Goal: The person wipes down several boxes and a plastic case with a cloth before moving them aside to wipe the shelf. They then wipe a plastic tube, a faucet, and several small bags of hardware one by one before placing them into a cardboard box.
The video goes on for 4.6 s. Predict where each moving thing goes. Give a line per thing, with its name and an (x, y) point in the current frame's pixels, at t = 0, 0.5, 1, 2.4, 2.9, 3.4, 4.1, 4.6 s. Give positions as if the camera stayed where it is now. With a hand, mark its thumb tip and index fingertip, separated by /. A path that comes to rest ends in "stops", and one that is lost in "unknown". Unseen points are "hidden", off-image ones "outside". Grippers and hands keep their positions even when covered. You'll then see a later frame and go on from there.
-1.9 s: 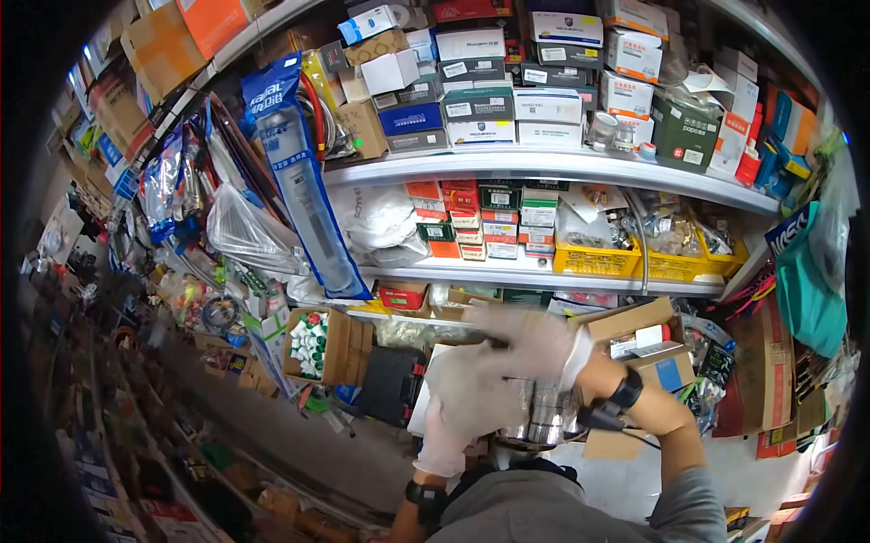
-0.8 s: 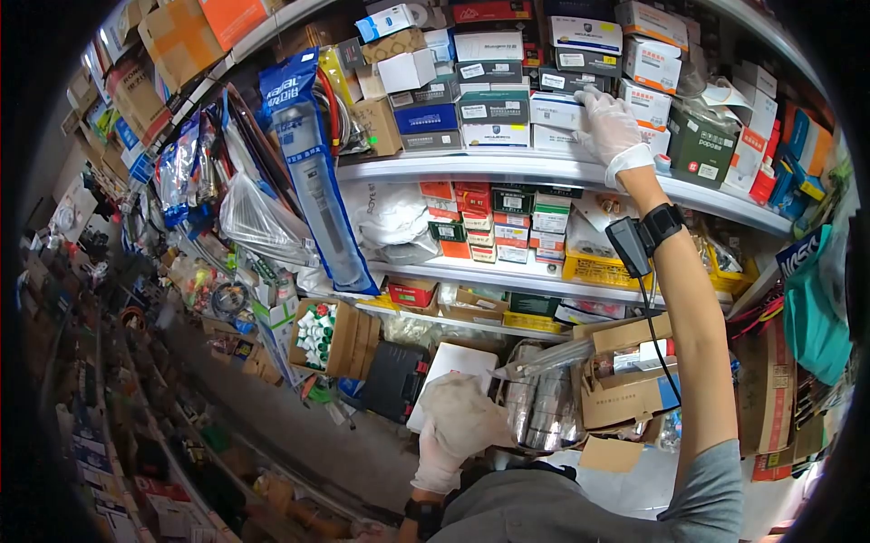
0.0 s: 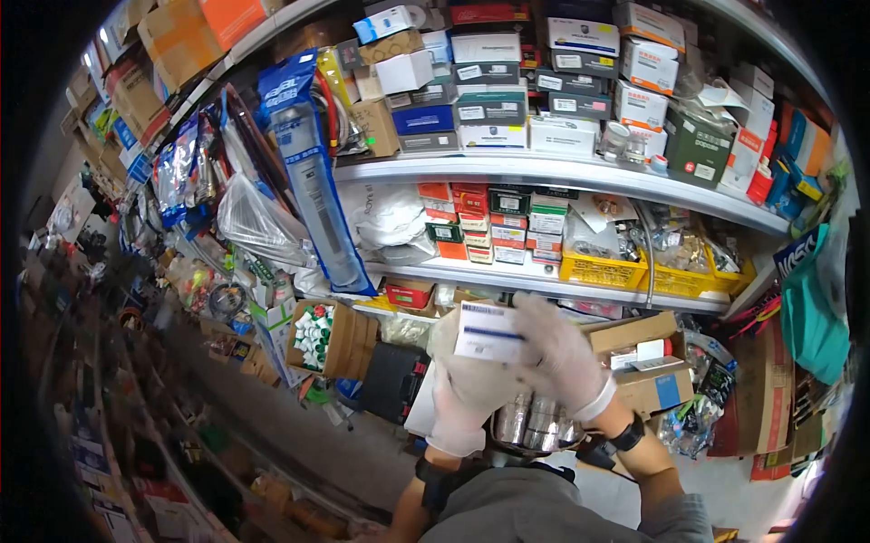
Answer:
beige cloth: (469, 369) (495, 364) (560, 360) (602, 389) (586, 398) (555, 374) (553, 437) (552, 447)
small white box with blue stripe: (491, 333) (547, 352) (579, 330) (634, 416) (627, 411) (616, 414) (603, 410) (564, 400)
left hand: (437, 351)/(485, 328) (482, 354)/(502, 339) (566, 390)/(601, 376) (605, 406)/(606, 366) (579, 413)/(600, 376) (548, 388)/(556, 358) (575, 432)/(571, 380) (549, 405)/(556, 387)
right hand: (518, 365)/(516, 315) (549, 390)/(575, 336) (575, 381)/(601, 342) (641, 392)/(656, 362) (655, 387)/(650, 354) (651, 384)/(629, 354) (650, 401)/(627, 374) (590, 401)/(610, 367)

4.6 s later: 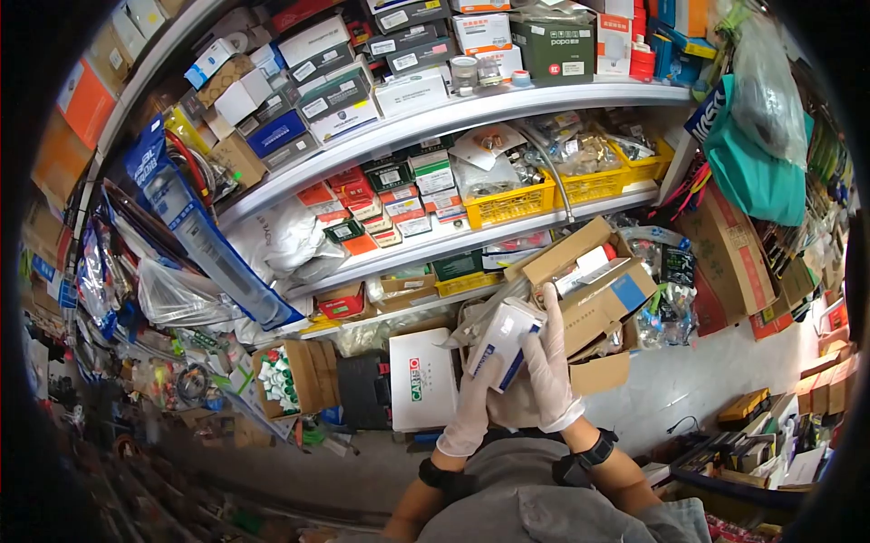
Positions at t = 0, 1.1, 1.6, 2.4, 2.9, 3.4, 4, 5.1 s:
beige cloth: (514, 396) (517, 341) (520, 333) (493, 385) (531, 402) (514, 373) (474, 370) (439, 400)
small white box with blue stripe: (504, 345) (463, 339) (469, 329) (461, 324) (478, 356) (508, 303) (519, 285) (403, 59)
left hand: (496, 355)/(498, 334) (463, 354)/(458, 338) (475, 344)/(463, 317) (443, 339)/(448, 329) (458, 355)/(463, 341) (517, 380)/(489, 333) (461, 372)/(466, 345) (434, 404)/(426, 380)
right hand: (529, 336)/(541, 293) (515, 344)/(547, 282) (528, 342)/(541, 288) (477, 383)/(460, 355) (513, 360)/(506, 345) (534, 322)/(516, 310) (555, 280)/(538, 283) (413, 39)/(439, 32)

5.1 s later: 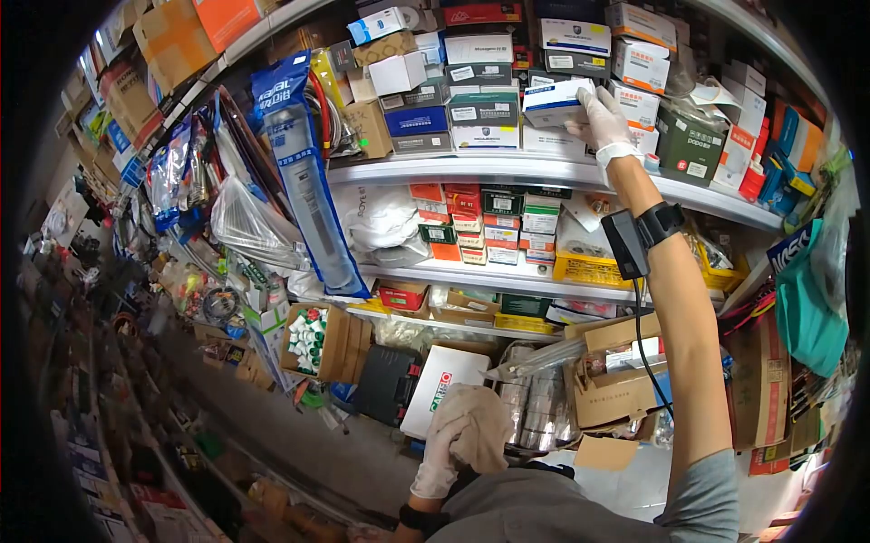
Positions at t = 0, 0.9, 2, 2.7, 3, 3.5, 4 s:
beige cloth: (473, 424) (496, 428) (598, 415) (533, 435) (471, 449) (448, 433) (478, 448)
small white box with blue stripe: (559, 103) (644, 320) (700, 384) (672, 373) (659, 370) (662, 379) (631, 383)
open cardboard box of goods: (623, 353) (623, 353) (638, 350) (563, 372) (481, 384) (428, 375) (455, 386)
left hand: (468, 425)/(469, 401) (470, 406)/(488, 403) (616, 390)/(606, 373) (543, 414)/(531, 398) (466, 435)/(448, 422) (436, 411)/(415, 406) (471, 423)/(450, 416)
right hand: (576, 90)/(596, 90) (668, 321)/(666, 313) (714, 398)/(705, 391) (690, 385)/(681, 379) (680, 380)/(667, 375) (683, 390)/(672, 382) (647, 386)/(650, 387)

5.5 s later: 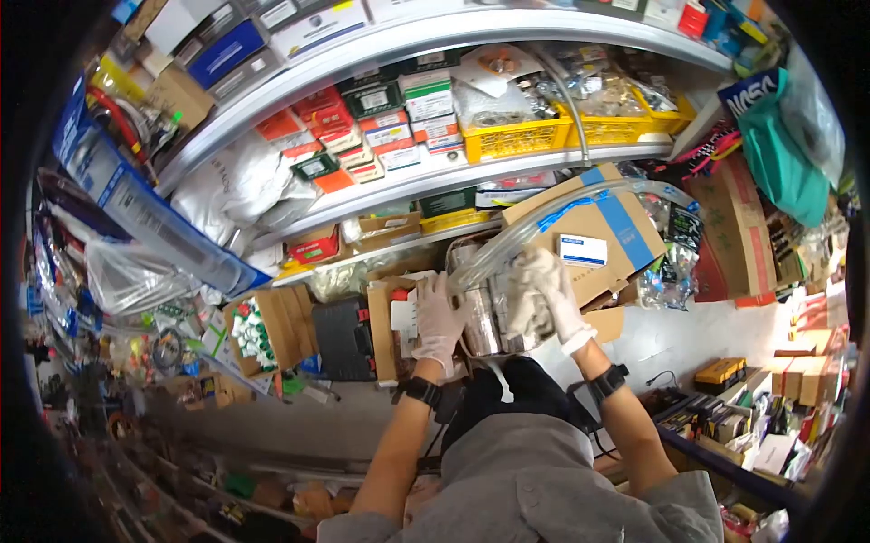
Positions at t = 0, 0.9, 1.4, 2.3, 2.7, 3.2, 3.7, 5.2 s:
beige cloth: (531, 292) (605, 188) (644, 196) (599, 291) (650, 258) (619, 241) hidden (617, 242)
small white box with blue stripe: (583, 250) (583, 250) (583, 250) (583, 250) (583, 250) (588, 253) (589, 225) outside
left hand: (469, 300)/(442, 273) (464, 288)/(454, 268) (503, 285)/(474, 256) (615, 288)/(612, 279) (615, 297)/(598, 266) (572, 256)/(575, 225) (584, 251)/(562, 205) outside
right hand: (534, 276)/(548, 253) (615, 199)/(602, 179) (658, 185)/(658, 164) (617, 294)/(615, 269) (670, 255)/(671, 235) (646, 231)/(642, 206) (623, 245)/(604, 189) (654, 202)/(644, 181)

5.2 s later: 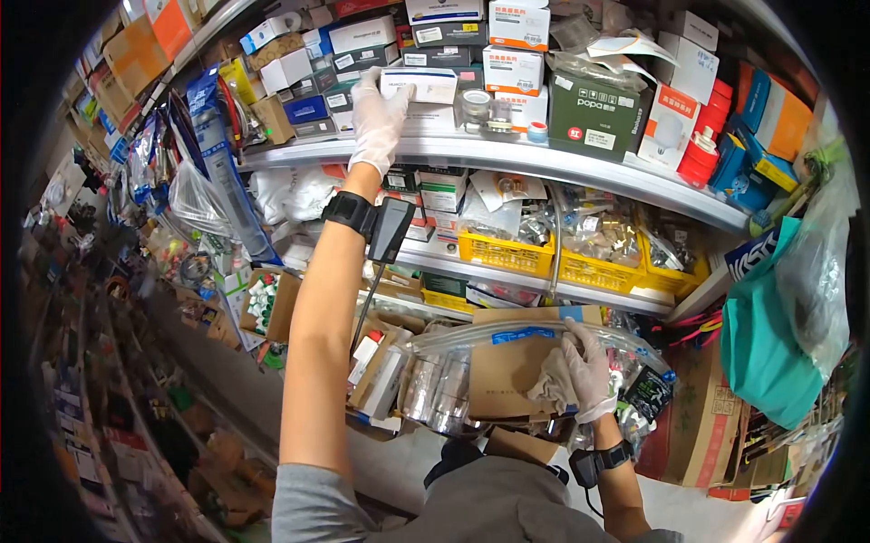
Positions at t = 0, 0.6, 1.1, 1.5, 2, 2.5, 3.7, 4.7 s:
left hand: (408, 87)/(376, 70) (411, 115)/(388, 93) (463, 370)/(453, 348) (444, 402)/(435, 386) (477, 386)/(475, 378) (479, 396)/(478, 387) (462, 403)/(463, 395) (462, 405)/(465, 396)
right hand: (564, 343)/(570, 323) (607, 324)/(612, 311) (655, 256)/(670, 240) (672, 245)/(673, 250) (683, 248)/(678, 247) (587, 215)/(589, 188) (553, 184)/(573, 180) (665, 212)/(658, 205)

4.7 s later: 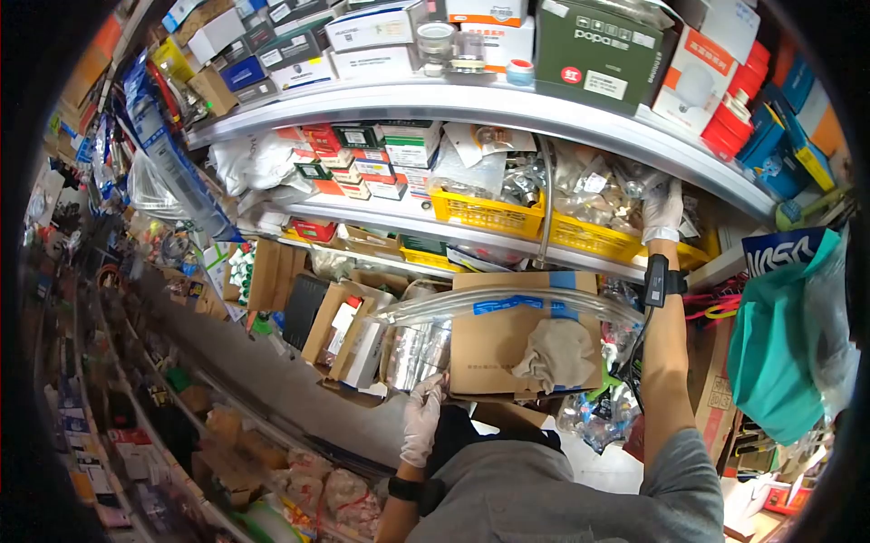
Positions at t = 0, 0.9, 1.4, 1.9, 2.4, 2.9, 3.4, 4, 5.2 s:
flat white hardware packet: (488, 141) (488, 141) (488, 141) (488, 141) (488, 141) (464, 154) (448, 311) (444, 337) (474, 125)
left hand: (438, 389)/(442, 378) (455, 386)/(458, 376) (445, 389)/(446, 379) (434, 394)/(437, 385) (446, 389)/(448, 380) (432, 391)/(435, 382) (443, 351)/(437, 328) (414, 360)/(412, 336) (401, 388)/(411, 374)
right hand: (676, 176)/(668, 168) (667, 165)/(661, 156) (635, 163)/(633, 159) (631, 172)/(634, 164) (548, 163)/(541, 150) (506, 161)/(499, 151) (508, 326)/(495, 327) (482, 354)/(478, 332) (538, 292)/(539, 268)

